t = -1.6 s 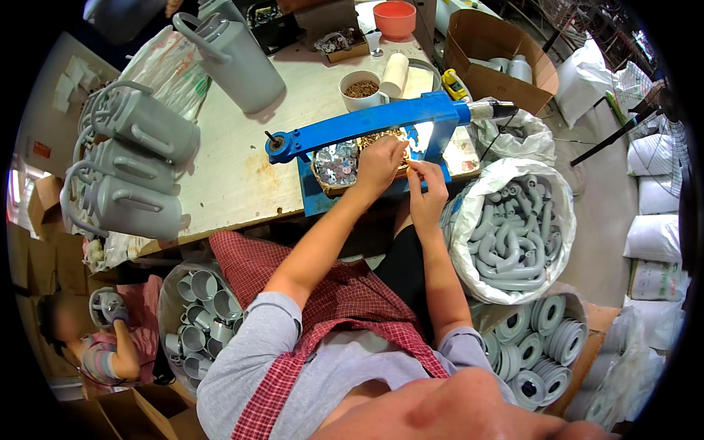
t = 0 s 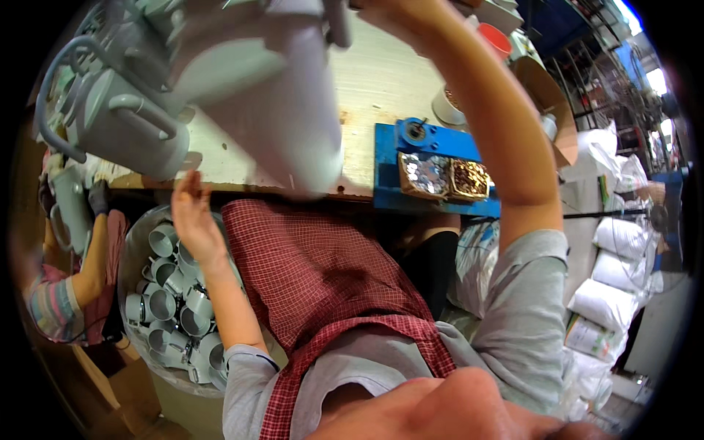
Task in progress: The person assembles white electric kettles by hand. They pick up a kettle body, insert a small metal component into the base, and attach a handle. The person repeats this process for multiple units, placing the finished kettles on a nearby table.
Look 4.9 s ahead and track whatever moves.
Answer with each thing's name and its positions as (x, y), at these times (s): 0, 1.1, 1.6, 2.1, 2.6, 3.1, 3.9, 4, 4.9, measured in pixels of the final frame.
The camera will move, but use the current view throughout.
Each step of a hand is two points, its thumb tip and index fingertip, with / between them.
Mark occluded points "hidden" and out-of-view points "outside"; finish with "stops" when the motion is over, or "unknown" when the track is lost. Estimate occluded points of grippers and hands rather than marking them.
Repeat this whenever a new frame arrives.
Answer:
grey kettle body: (269, 104) (325, 265) (315, 263) (312, 263) (317, 261) (306, 272) (283, 189) (299, 166) (446, 150)
small brass screw: hidden hidden (439, 123) (421, 124) (427, 121) (427, 121) (427, 121) hidden hidden
left hand: (183, 195)/(187, 174) (253, 259)/(263, 192) (236, 257)/(242, 207) (218, 246)/(216, 218) (206, 257)/(215, 272) (192, 268)/(212, 252) (163, 236)/(182, 217) (162, 206)/(181, 192) (343, 143)/(357, 150)
right hand: outside (470, 174)/(473, 169) (441, 129)/(444, 126) (425, 120)/(426, 118) (423, 171)/(426, 164) (448, 174)/(445, 169) (412, 193)/(412, 159) (404, 194)/(406, 172) (524, 200)/(518, 188)

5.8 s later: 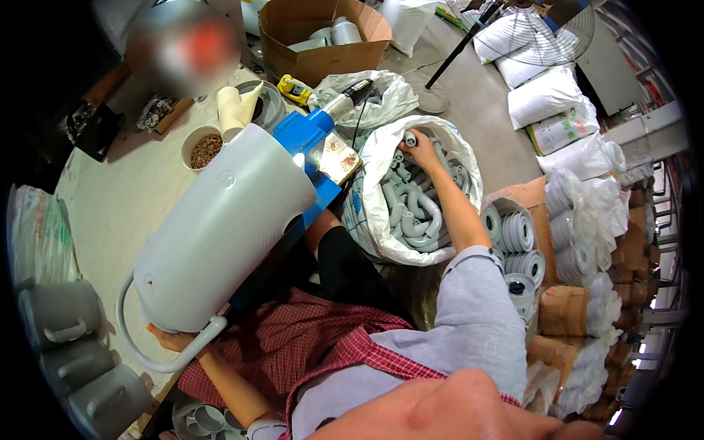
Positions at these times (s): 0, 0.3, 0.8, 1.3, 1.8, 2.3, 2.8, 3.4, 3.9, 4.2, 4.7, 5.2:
grey kettle body: (225, 229) (225, 227) (180, 279) (178, 284) (178, 284) (185, 274) (186, 266) (189, 347) (192, 342) (195, 341) (197, 340) (196, 346)
grey curved side handle: (411, 141) (424, 131) (160, 248) (156, 254) (155, 248) (157, 246) (122, 220) (119, 371) (123, 370) (123, 366) (119, 365) (129, 372)
left hand: (149, 327)/(159, 307) (154, 325)/(160, 308) (162, 308)/(183, 296) (167, 299)/(180, 297) (166, 300)/(179, 298) (170, 295)/(185, 290) (149, 368)/(152, 350) outside/(179, 420) (193, 438)/(186, 420) (191, 439)/(184, 419) (191, 438)/(184, 421) outside/(192, 424)
right hand: (403, 145)/(408, 134) (419, 137)/(423, 123) (175, 261)/(146, 246) (169, 267)/(149, 251) (169, 265)/(152, 246) (171, 266)/(154, 244) (164, 263)/(132, 265) (286, 198)/(280, 190) (281, 210)/(281, 205) (287, 202)/(286, 197) (293, 179)/(289, 168) (236, 236)/(229, 235)

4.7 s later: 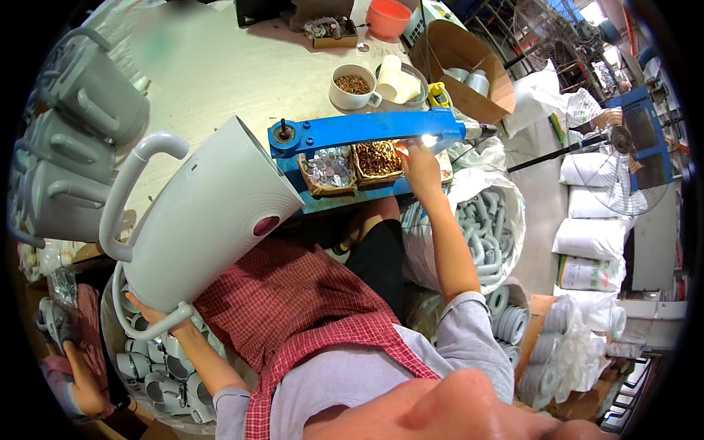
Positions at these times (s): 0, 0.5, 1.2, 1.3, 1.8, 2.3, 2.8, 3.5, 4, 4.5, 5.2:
grey kettle body: (215, 218) (209, 223) (215, 224) (217, 223) (208, 225) (218, 221) (235, 194) (266, 184) (258, 177) (256, 182) (218, 182)
grey curved side handle: (123, 178) (124, 193) (124, 201) (126, 198) (118, 198) (138, 185) (192, 137) (234, 125) (250, 119) (250, 125) (186, 118)
small brass screw: hidden (358, 154) (295, 125) (295, 126) (297, 120) (297, 120) hidden hidden hidden hidden hidden
left hand: (129, 296)/(135, 276) (132, 307)/(139, 285) (138, 310)/(144, 286) (138, 308)/(143, 284) (134, 310)/(139, 288) (135, 305)/(142, 282) (128, 261)/(145, 244) (147, 227)/(172, 227) (148, 219)/(174, 225) (149, 223)/(171, 226) (135, 238)/(135, 221)
right hand: (401, 155)/(404, 146) (366, 149)/(360, 144) (292, 119)/(300, 119) (291, 122)/(299, 118) (340, 175)/(337, 171) (322, 123)/(310, 113) (324, 146)/(328, 129) (352, 142)/(356, 118) (288, 108)/(273, 83) (292, 120)/(283, 96) (270, 123)/(269, 97)

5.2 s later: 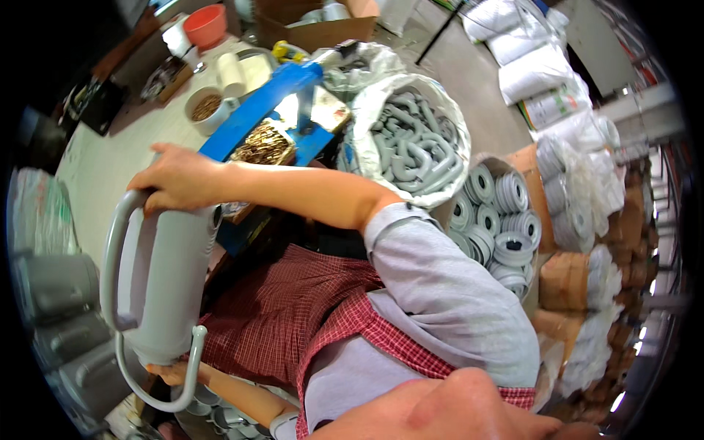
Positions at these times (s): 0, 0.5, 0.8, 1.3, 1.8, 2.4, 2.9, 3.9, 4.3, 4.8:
grey kettle body: (171, 275) (140, 276) (136, 319) (234, 315) (224, 357) (234, 381) (215, 431) (80, 341) stops
grey kettle body: hidden hidden hidden hidden (72, 165) (72, 165) (72, 165) (72, 165) (75, 162) (211, 338)
grey curved side handle: (112, 253) (73, 264) (68, 313) (145, 330) (151, 368) (242, 358) (190, 390) (77, 327) stops
round grey kettle base cap: hidden hidden (502, 186) (324, 182) (226, 307) (233, 301) (260, 375) hidden hidden hidden
left hand: (157, 365)/(148, 353) (125, 355)/(119, 349) (136, 398)/(130, 394) (211, 406)/(204, 391) (220, 427)/(211, 409) outside outside (134, 391)/(129, 404) (171, 389)/(160, 386) (126, 391)/(110, 350)
right hand: (149, 216)/(134, 197) (483, 153)/(494, 145) (500, 196)/(508, 184) (369, 223)/(355, 165) (290, 340)/(239, 307) (222, 277)/(224, 280) (213, 373)/(187, 357) (63, 314)/(58, 294) (41, 153)/(48, 127) (70, 295)/(77, 284)

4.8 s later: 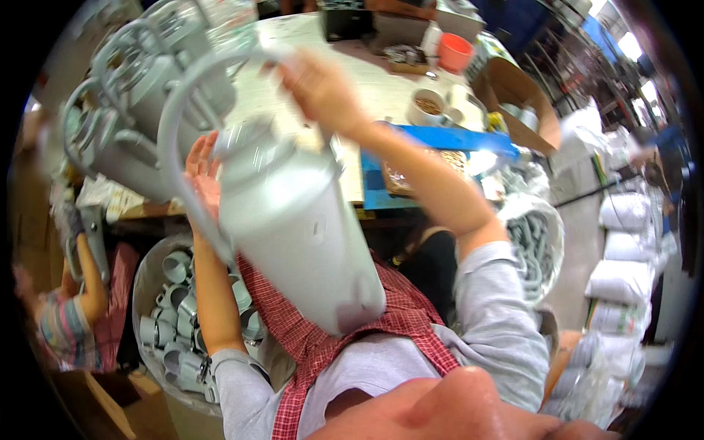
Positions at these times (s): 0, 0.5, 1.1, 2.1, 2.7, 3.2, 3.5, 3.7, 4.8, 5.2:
grey kettle body: (303, 231) (330, 262) (329, 258) (333, 255) (318, 266) (292, 249) (283, 222) (281, 203) (274, 199) (279, 193)
left hand: (192, 170)/(216, 138) (270, 179)/(296, 171) (265, 179)/(289, 175) (270, 181)/(285, 189) (257, 210)/(244, 226) (181, 246)/(198, 236) (179, 245)/(194, 232) (177, 238)/(190, 225) (176, 240)/(189, 226) (181, 233)/(194, 219)
right hand: (283, 70)/(285, 75) (455, 170)/(457, 166) (459, 174)/(457, 166) (395, 124)/(398, 119) (408, 163)/(409, 159) (421, 149)/(417, 139) (409, 121)/(403, 111) (408, 121)/(404, 113) (408, 116)/(405, 112) (409, 131)/(402, 120)

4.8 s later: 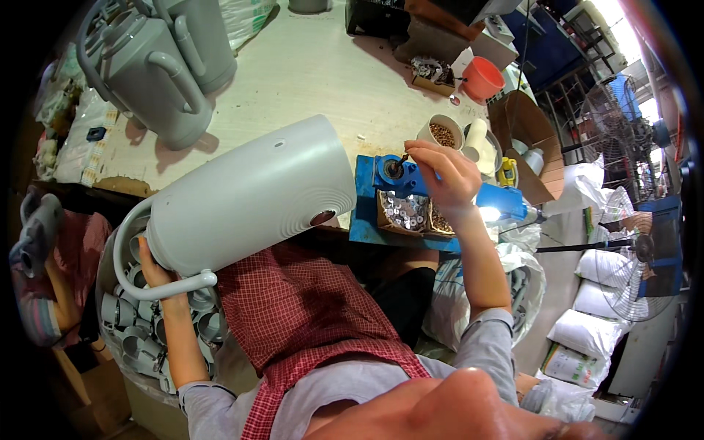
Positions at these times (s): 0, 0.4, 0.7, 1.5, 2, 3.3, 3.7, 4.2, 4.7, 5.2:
grey kettle body: (251, 200) (257, 195) (318, 180) (423, 176) (420, 178) (411, 178) (407, 175) (408, 177) (405, 176) (418, 174)
grey curved side handle: hidden hidden hidden hidden hidden (464, 155) (442, 150) (444, 149) (442, 151) (440, 136)
left hand: (139, 240)/(155, 224) (144, 234)/(159, 218) (173, 182)/(194, 176) (321, 168)/(336, 178) (290, 153)/(304, 161) (370, 189)/(359, 169) (374, 188)/(350, 175) (377, 190)/(352, 179) (379, 192)/(351, 181) (346, 160)/(349, 171)
right hand: (421, 155)/(420, 151) (418, 171)/(413, 159) (435, 203)/(443, 179) (505, 213)/(512, 201) (489, 223)/(504, 211) (462, 174)/(464, 128) (439, 166)/(434, 130) (437, 165)/(437, 133) (435, 167)/(437, 138) (427, 157)/(443, 129)

